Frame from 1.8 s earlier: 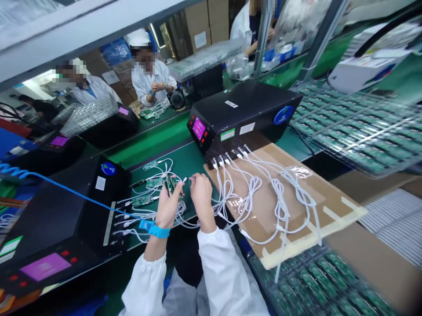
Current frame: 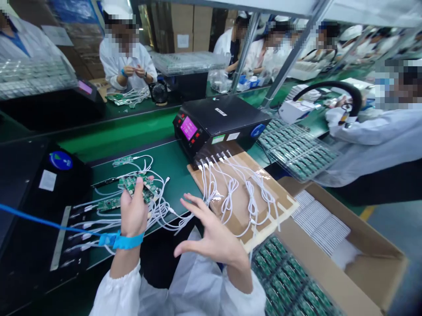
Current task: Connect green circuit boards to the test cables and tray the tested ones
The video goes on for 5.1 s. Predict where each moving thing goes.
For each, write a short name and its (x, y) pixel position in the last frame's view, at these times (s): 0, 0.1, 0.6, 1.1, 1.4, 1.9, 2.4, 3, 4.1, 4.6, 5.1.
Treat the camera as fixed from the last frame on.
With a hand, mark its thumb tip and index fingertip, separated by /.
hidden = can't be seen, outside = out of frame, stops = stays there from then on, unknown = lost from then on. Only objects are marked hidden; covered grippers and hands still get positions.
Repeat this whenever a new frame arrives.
bunch of green circuit boards: (137, 186) (136, 189) (127, 196) (129, 197) (129, 199) (132, 198) (134, 198) (123, 202) (96, 200) (96, 201) (93, 203)
left hand: (141, 176)/(144, 176) (138, 178)/(140, 177) (137, 188)/(137, 189) (140, 191)/(137, 192) (139, 191)/(135, 193) (138, 190)/(135, 196) (142, 189)/(140, 193) (126, 193)/(128, 188) (93, 188)/(102, 184) (96, 189)/(105, 181) (94, 192)/(88, 180)
right hand: (172, 244)/(179, 198) (193, 210)/(192, 190) (213, 170)/(210, 174) (212, 170)/(210, 174) (214, 172)/(211, 177) (212, 170)/(210, 176) (211, 169)/(208, 173) (187, 181)/(188, 189) (138, 212)/(139, 210) (141, 210)/(139, 210) (141, 206)/(140, 208)

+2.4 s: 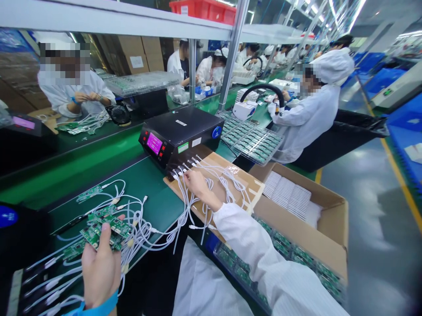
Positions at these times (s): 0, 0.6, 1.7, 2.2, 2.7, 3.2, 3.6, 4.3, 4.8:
bunch of green circuit boards: (105, 231) (92, 240) (56, 248) (56, 250) (52, 254) (52, 253) (66, 253) (90, 251) (94, 248)
green circuit board: hidden hidden hidden hidden hidden hidden (82, 233) (92, 237) (97, 233)
white test cable: (173, 230) (173, 230) (166, 231) (165, 232) (163, 233) (163, 232) (158, 235) (159, 233) (162, 230)
left hand: (113, 218)/(113, 223) (95, 228)/(97, 222) (50, 236)/(63, 228) (54, 236)/(66, 224) (51, 240)/(42, 229) (60, 236)/(46, 227) (91, 236)/(77, 225) (110, 234)/(107, 222) (113, 232)/(109, 220)
right hand: (186, 177)/(184, 182) (163, 195)/(166, 202) (112, 244)/(114, 242) (115, 241)/(114, 242) (115, 237)/(114, 239) (125, 224)/(124, 221) (104, 226)/(95, 219) (111, 224)/(98, 224) (115, 221)/(111, 222)

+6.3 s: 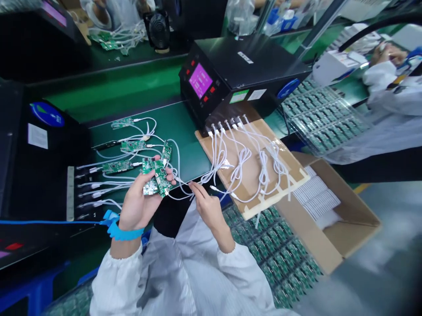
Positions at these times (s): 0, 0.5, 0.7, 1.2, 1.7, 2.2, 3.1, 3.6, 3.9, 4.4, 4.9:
bunch of green circuit boards: (156, 176) (164, 173) (166, 170) (163, 165) (166, 162) (164, 163) (167, 164) (178, 166) (180, 167) stops
green circuit board: hidden hidden hidden hidden hidden hidden (178, 163) (190, 163) stops
white test cable: (210, 176) (211, 175) (211, 172) (214, 171) (214, 171) (214, 172) (203, 188) (201, 190) stops
left hand: (155, 169)/(161, 157) (166, 163)/(169, 160) (168, 161)/(172, 158) (164, 151)/(165, 150) (170, 151)/(168, 150) (172, 156)/(165, 151) (178, 158)/(169, 150) (187, 165)/(182, 152) (190, 165)/(187, 152) (192, 163)/(190, 152) (193, 162)/(191, 151)
right hand: (200, 196)/(188, 184) (193, 186)/(187, 181) (192, 178)/(186, 171) (196, 172)/(193, 167) (191, 179)/(186, 174) (192, 179)/(187, 174) (203, 170)/(211, 170) (195, 153)/(191, 150) (196, 153)/(192, 151) (195, 152)/(193, 150) (193, 150)/(191, 151)

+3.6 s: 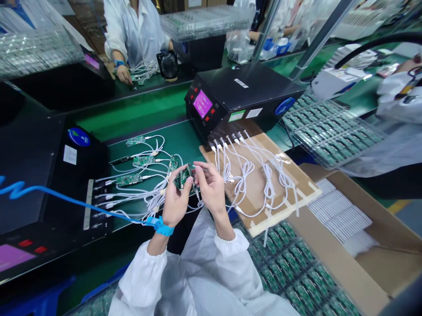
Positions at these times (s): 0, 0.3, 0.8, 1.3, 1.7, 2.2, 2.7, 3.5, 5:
bunch of green circuit boards: (182, 179) (184, 180) (186, 180) (187, 179) (170, 179) (183, 199) (195, 195) (205, 183) (199, 182)
green circuit board: (193, 176) (195, 176) (196, 176) (195, 175) (195, 160) stops
white test cable: (202, 202) (202, 201) (202, 202) (202, 203) (203, 195) (221, 173) stops
left hand: (191, 178)/(186, 166) (193, 178)/(191, 166) (195, 176)/(193, 165) (196, 175)/(194, 165) (172, 168)/(168, 163) (175, 185)/(184, 181) (193, 182)/(193, 175) (209, 171)/(201, 162) (209, 176)/(196, 166)
right hand: (197, 167)/(194, 164) (198, 167)/(195, 165) (198, 166)/(196, 164) (195, 164)/(194, 165) (195, 152)/(198, 152) (221, 191)/(212, 181) (232, 207)/(223, 201) (234, 201)/(226, 194) (234, 198)/(228, 190)

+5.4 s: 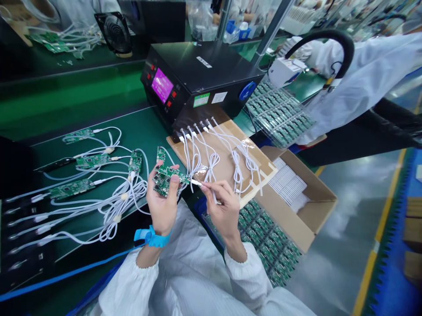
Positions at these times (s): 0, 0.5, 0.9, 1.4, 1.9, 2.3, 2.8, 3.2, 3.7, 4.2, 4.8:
bunch of green circuit boards: (166, 181) (166, 181) (168, 179) (167, 179) (167, 180) (168, 180) (171, 182) (181, 195) stops
green circuit board: (181, 177) (182, 178) (182, 177) (181, 177) (182, 178) (182, 179) (184, 180) (195, 187) (196, 191) stops
left hand: (176, 173)/(163, 161) (177, 173)/(163, 161) (180, 173)/(165, 159) (179, 175)/(164, 159) (179, 174)/(168, 161) (181, 175)/(167, 160) (183, 177)/(172, 160) (184, 177)/(188, 173) (192, 184)/(195, 179) stops
right hand: (205, 188)/(200, 184) (206, 187)/(200, 184) (205, 188)/(200, 185) (203, 189)/(198, 186) (204, 190)/(200, 187) (202, 191)/(198, 188) (234, 179)/(231, 171) (201, 181)/(195, 174) (198, 188)/(197, 185) stops

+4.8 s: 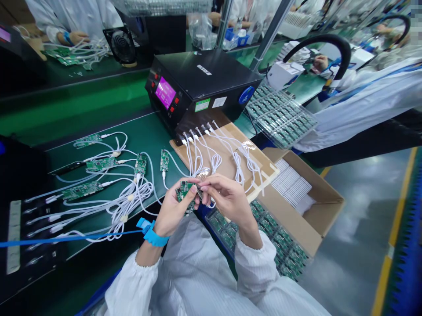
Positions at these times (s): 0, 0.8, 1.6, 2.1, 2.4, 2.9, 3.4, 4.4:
bunch of green circuit boards: (187, 195) (186, 195) (184, 193) (182, 192) (172, 190) (180, 199) (197, 202) (197, 194)
green circuit board: (198, 190) (199, 190) (198, 190) (194, 185) (192, 180) stops
white test cable: (239, 170) (239, 170) (239, 170) (239, 170) (239, 170) (239, 170) (239, 170) (248, 178)
left hand: (198, 186)/(200, 182) (197, 183)/(197, 180) (191, 177)/(194, 176) (187, 173)/(188, 172) (176, 171)/(176, 168) (188, 189)/(182, 172) (207, 197)/(204, 182) (208, 190)/(200, 177)
right hand: (203, 187)/(199, 188) (203, 184)/(200, 186) (208, 187)/(204, 178) (207, 200)/(204, 200) (207, 197)/(204, 195) (230, 206)/(219, 199) (251, 215)/(229, 201) (236, 215)/(230, 214)

